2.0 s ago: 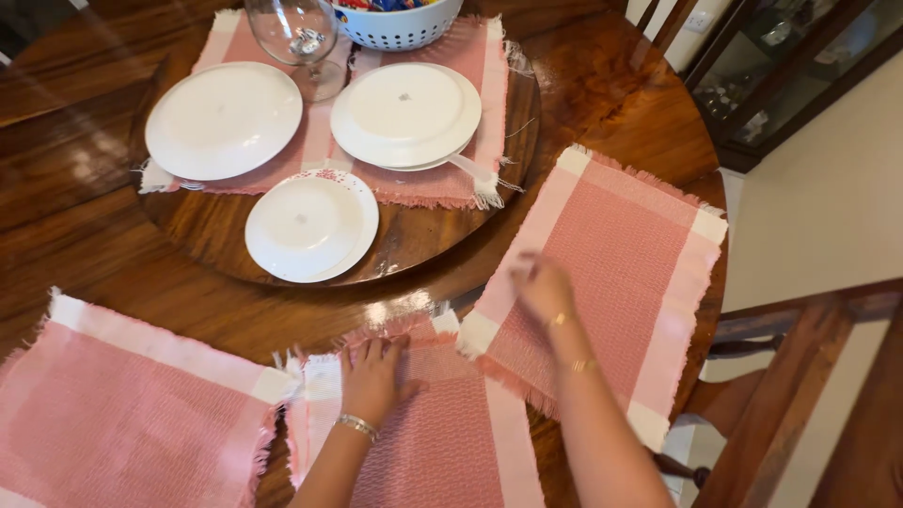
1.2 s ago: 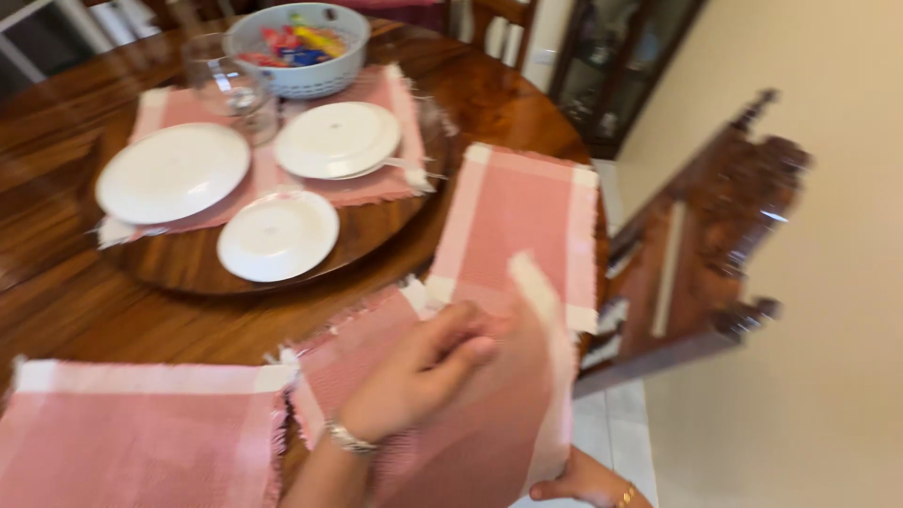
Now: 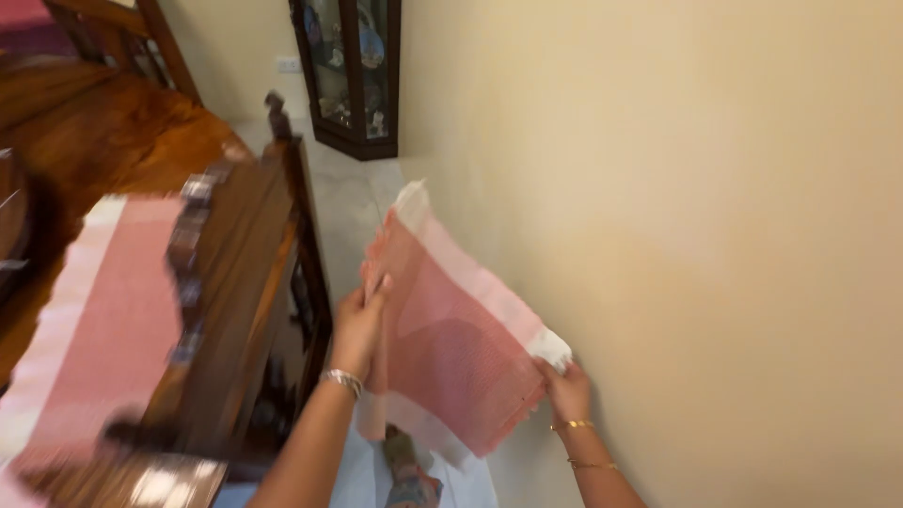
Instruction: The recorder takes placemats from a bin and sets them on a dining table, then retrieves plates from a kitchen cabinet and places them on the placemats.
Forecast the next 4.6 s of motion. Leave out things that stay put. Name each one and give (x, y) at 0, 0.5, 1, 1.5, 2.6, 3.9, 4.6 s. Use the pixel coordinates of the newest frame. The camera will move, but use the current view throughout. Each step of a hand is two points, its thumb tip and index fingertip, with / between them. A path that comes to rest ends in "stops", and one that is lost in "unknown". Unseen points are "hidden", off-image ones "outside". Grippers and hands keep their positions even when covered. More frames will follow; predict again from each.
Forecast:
pink fringed placemat: (449, 339) (403, 228) (273, 86) (102, 62) (36, 83) hidden hidden
left hand: (389, 280)/(390, 305) (394, 301)/(388, 328) (324, 194)/(315, 199) (231, 174)/(250, 185) (148, 122)/(109, 138) (420, 287)/(416, 302) outside
right hand: (537, 360)/(540, 358) (447, 134)/(457, 127) outside outside (38, 126)/outside (386, 206)/(402, 220) outside

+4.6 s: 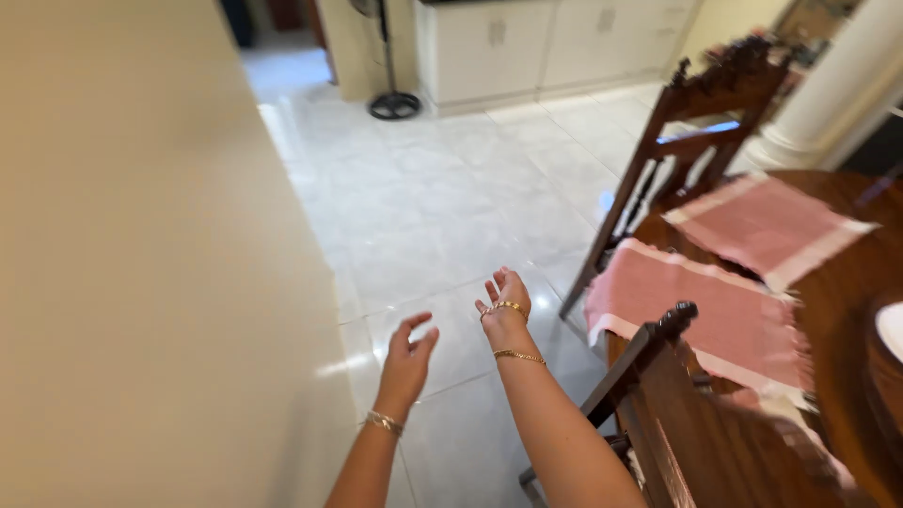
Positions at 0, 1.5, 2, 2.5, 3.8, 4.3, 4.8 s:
pink fringed placemat: (701, 316) (537, 189) (552, 90) (653, 104) outside outside outside
left hand: (436, 334)/(429, 321) (535, 150)/(533, 153) (559, 58)/(567, 66) (652, 31)/(660, 36) outside outside outside
right hand: (506, 273)/(505, 272) (529, 183)/(535, 200) (571, 141)/(558, 152) (697, 114)/(694, 123) (897, 221)/(894, 230) outside/(897, 254) outside/(894, 278)

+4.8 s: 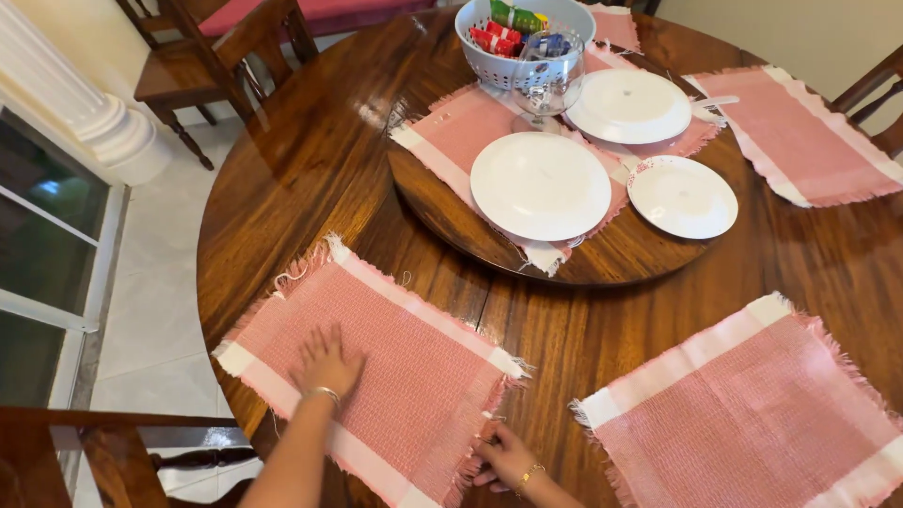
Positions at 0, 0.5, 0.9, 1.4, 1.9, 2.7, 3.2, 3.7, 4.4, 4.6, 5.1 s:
pink fringed placemat: (370, 378) (362, 346) (359, 343) (374, 332) (375, 365) hidden hidden hidden hidden hidden hidden
left hand: (366, 350)/(332, 318) (374, 331)/(335, 297) (377, 330)/(338, 293) (460, 380)/(431, 339) (478, 463)/(454, 429) outside unknown
right hand: (471, 441)/(477, 437) (460, 433)/(465, 435) (536, 424)/(537, 412) (644, 461)/(698, 427) outside/(570, 458) outside unknown

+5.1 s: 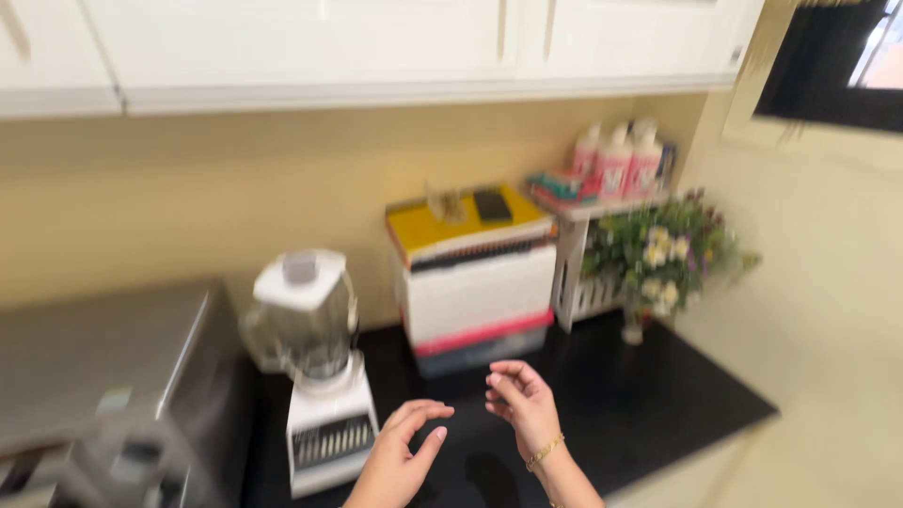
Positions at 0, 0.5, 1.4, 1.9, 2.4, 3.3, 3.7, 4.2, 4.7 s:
white glass-paneled cabinet door: (303, 35) (303, 35) outside outside outside outside stops
left hand: (443, 434)/(449, 415) (512, 148)/(495, 89) (505, 87)/(510, 21) (303, 79)/outside unknown
right hand: (496, 377)/(494, 369) (509, 41)/(508, 12) outside (356, 104)/outside unknown

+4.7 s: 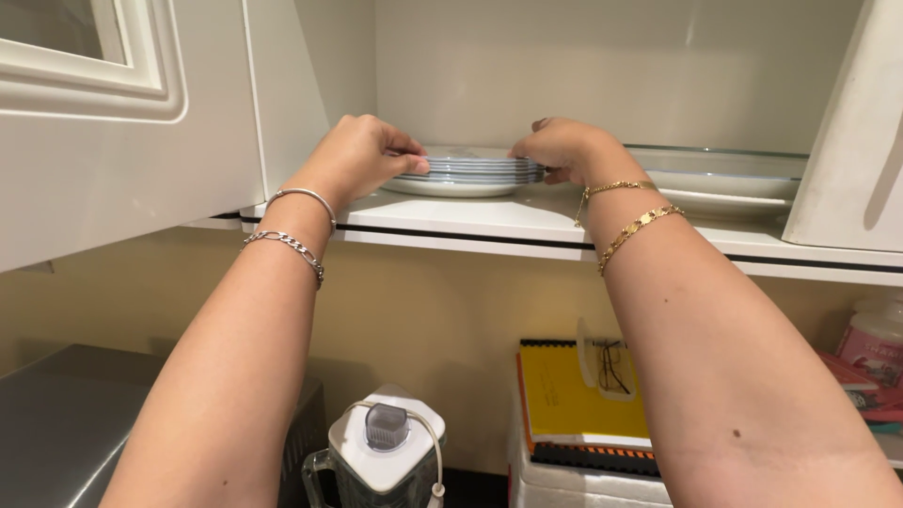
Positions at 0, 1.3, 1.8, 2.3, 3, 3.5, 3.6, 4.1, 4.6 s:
white floral plate: (473, 155) (481, 122) (565, 62) outside hidden hidden hidden hidden hidden
left hand: (426, 169)/(419, 157) (416, 112)/(414, 104) (443, 73)/(451, 61) outside/(473, 433) unknown
right hand: (512, 157)/(538, 130) (515, 112)/(539, 117) (579, 50)/(585, 32) (713, 329)/(648, 261) unknown

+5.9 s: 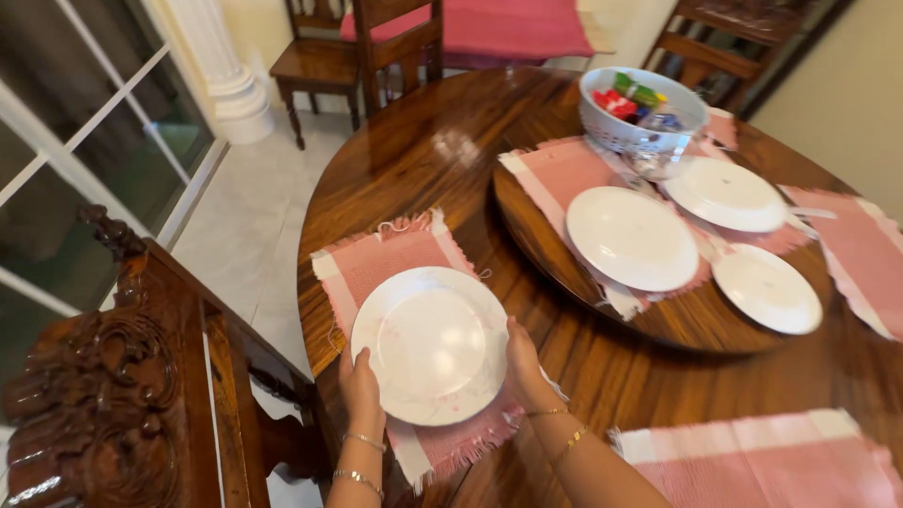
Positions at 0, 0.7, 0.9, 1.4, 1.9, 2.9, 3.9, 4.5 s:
white floral plate: (430, 344) (422, 322) (425, 323) (425, 323) hidden hidden hidden hidden
left hand: (364, 350)/(361, 335) (362, 323)/(343, 325) (366, 352)/(345, 349) (397, 505)/(419, 495) outside unknown
right hand: (511, 318)/(494, 319) (491, 301)/(489, 302) (505, 328)/(511, 321) (470, 460)/(471, 462) outside unknown

